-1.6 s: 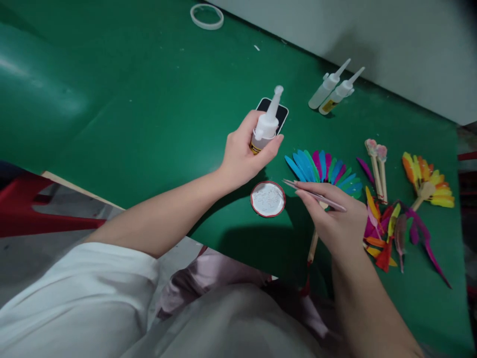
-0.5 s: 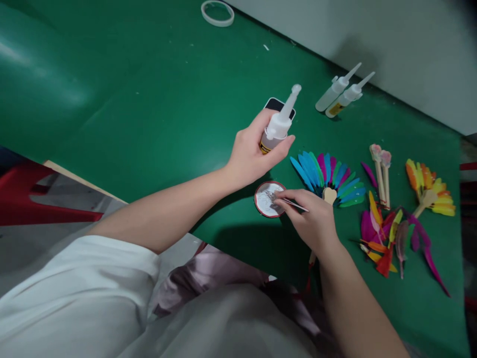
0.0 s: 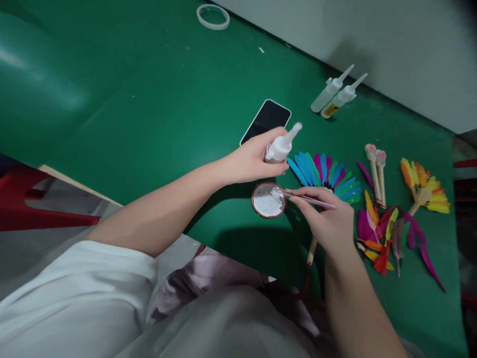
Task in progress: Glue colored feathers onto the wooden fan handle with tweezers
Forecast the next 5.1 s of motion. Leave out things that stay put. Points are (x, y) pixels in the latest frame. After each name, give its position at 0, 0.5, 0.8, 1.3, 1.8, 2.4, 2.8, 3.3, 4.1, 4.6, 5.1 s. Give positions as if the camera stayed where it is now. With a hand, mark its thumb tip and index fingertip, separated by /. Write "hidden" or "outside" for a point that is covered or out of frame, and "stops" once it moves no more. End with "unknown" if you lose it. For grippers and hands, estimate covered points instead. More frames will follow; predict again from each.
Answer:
white glue bottle with yellow label: (279, 148) (276, 168) (277, 168) (276, 170) (277, 168) (274, 171) (269, 172) (269, 173) (272, 174) (270, 175) (276, 191)
pink metal tweezers: (308, 199) (322, 200) (322, 201) (320, 201) (318, 202) (320, 202) (321, 202) (322, 200) (330, 211) (333, 211) (377, 242)
left hand: (289, 170)/(286, 157) (285, 189)/(283, 177) (287, 189)/(284, 177) (281, 189)/(284, 180) (283, 187)/(285, 178) (277, 186)/(283, 179) (273, 186)/(277, 180) (270, 186)/(276, 182) (279, 193)/(285, 182) (279, 193)/(288, 181) (275, 197)/(290, 196)
right hand: (293, 197)/(291, 195) (305, 196)/(306, 195) (305, 196)/(304, 194) (302, 197)/(303, 196) (303, 198)/(300, 196) (305, 196)/(303, 195) (307, 197)/(305, 194) (308, 195)/(305, 194) (316, 205)/(313, 203) (319, 206)/(316, 203) (343, 230)/(370, 231)

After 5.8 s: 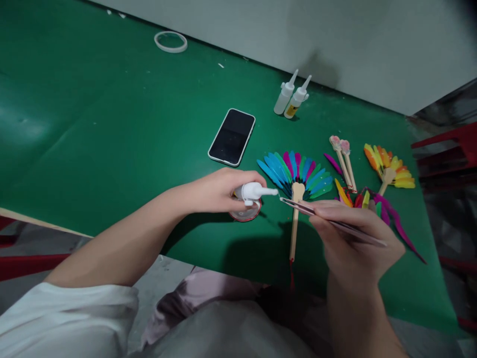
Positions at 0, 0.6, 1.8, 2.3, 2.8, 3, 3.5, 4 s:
white glue bottle with yellow label: (250, 193) (262, 199) (260, 198) (260, 199) (259, 198) (258, 198) (256, 187) (254, 180)
pink metal tweezers: (333, 223) (347, 218) (348, 219) (359, 217) (363, 221) (354, 221) (371, 183) (342, 179)
left hand: (253, 206)/(263, 193) (263, 219)/(272, 199) (263, 222)/(268, 195) (263, 221)/(269, 197) (263, 220)/(268, 196) (262, 218)/(268, 196) (264, 206)/(266, 183) (259, 198)/(262, 174)
right hand: (311, 215)/(323, 212) (322, 210)/(340, 206) (320, 210)/(338, 206) (331, 207)/(348, 204) (332, 211)/(350, 207) (324, 213)/(335, 211) (357, 177)/(357, 175) (333, 175)/(330, 176)

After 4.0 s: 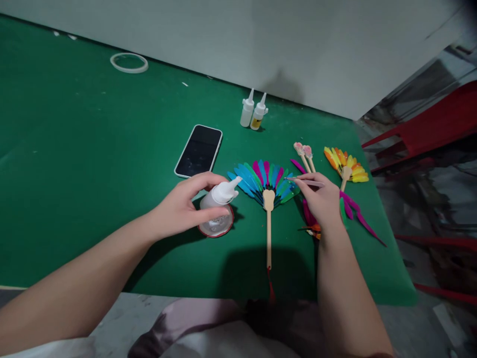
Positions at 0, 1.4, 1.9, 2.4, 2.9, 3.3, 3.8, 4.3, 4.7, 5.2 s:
white glue bottle with yellow label: (220, 195) (218, 200) (219, 200) (220, 200) (241, 140) (246, 140) stops
left hand: (226, 212)/(228, 188) (222, 216)/(227, 193) (226, 216)/(228, 194) (224, 216)/(226, 194) (248, 155)/(247, 141) (253, 156)/(248, 113) (278, 176)/(278, 178) stops
right hand: (297, 179)/(297, 180) (292, 178)/(294, 178) (296, 173)/(297, 177) (297, 170)/(298, 176) stops

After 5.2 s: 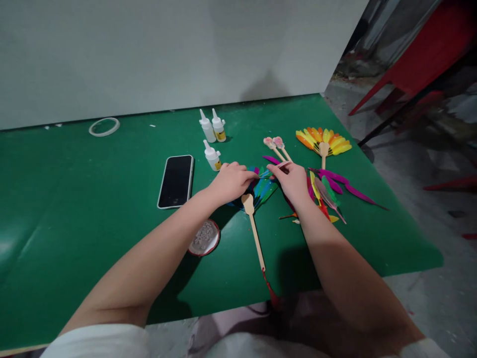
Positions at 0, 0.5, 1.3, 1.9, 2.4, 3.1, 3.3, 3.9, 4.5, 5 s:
pink metal tweezers: (277, 167) (279, 166) (278, 166) (279, 167) (279, 166) (278, 167) (278, 167) (286, 161) (288, 160) (313, 156)
left hand: (252, 179)/(257, 178) (250, 178)/(256, 177) (253, 178)/(259, 179) (252, 178)/(257, 178) (251, 178)/(257, 178) (253, 179)/(258, 178) (253, 180)/(258, 179) (252, 178)/(257, 178) (210, 169)/(196, 178) (207, 156)/(195, 137)
right hand: (267, 165)/(271, 172) (269, 162)/(272, 169) (268, 164)/(270, 170) (269, 162)/(271, 169) (270, 162)/(271, 169) (269, 163)/(271, 169) (269, 162)/(271, 169) (280, 155)/(280, 165) (284, 153)/(282, 163) (311, 145)/(302, 155)

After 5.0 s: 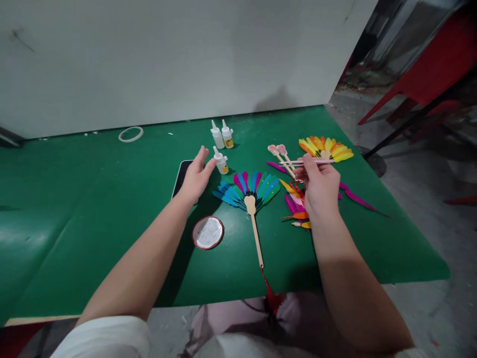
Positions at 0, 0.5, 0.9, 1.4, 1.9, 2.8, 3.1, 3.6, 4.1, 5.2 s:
white glue bottle with yellow label: (221, 162) (209, 160) (158, 189) (168, 192) (171, 192) (174, 185) (172, 192) (165, 181) (176, 190) (164, 183)
pink metal tweezers: (310, 162) (304, 163) (278, 183) (275, 183) (272, 184) (292, 170) (297, 177) (245, 214) (230, 230) (221, 223)
left hand: (216, 160)/(206, 144) (215, 162)/(189, 139) (159, 186)/(131, 169) (174, 190)/(144, 168) (177, 191)/(148, 168) (176, 185)/(177, 179) (166, 188)/(180, 190) (146, 176)/(173, 177) (149, 176)/(178, 184) (140, 175)/(170, 179)
right hand: (307, 152)/(300, 160) (301, 155)/(296, 162) (269, 170)/(275, 186) (267, 171)/(273, 187) (264, 173)/(270, 188) (288, 161)/(283, 168) (281, 168)/(278, 176) (227, 211)/(228, 217) (216, 238)/(213, 235) (216, 225)/(210, 223)

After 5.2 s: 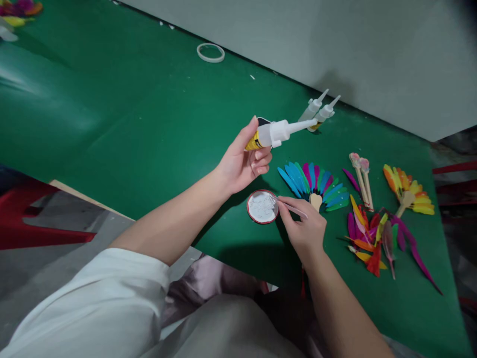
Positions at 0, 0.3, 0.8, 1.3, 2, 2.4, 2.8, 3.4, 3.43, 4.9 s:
white glue bottle with yellow label: (272, 134) (274, 138) (278, 140) (278, 140) (263, 166) (270, 180) (270, 179) (270, 178) (270, 179) (266, 170)
pink metal tweezers: (291, 207) (288, 205) (288, 206) (286, 209) (305, 208) (305, 209) (305, 210) (305, 212) (306, 213) (296, 206)
left hand: (251, 110)/(276, 133) (257, 112)/(279, 137) (262, 117)/(281, 139) (264, 118)/(280, 141) (273, 191)/(271, 174) (276, 202)/(275, 187) (275, 200)/(274, 189) (277, 201)/(275, 189) (276, 201)/(274, 189) (273, 194)/(275, 180)
right hand: (281, 205)/(276, 200) (280, 202)/(275, 198) (279, 202)/(275, 199) (276, 206)/(272, 202) (290, 205)/(288, 201) (290, 206)/(288, 201) (290, 206)/(288, 202) (290, 209)/(286, 205) (291, 208)/(288, 204) (286, 204)/(282, 200)

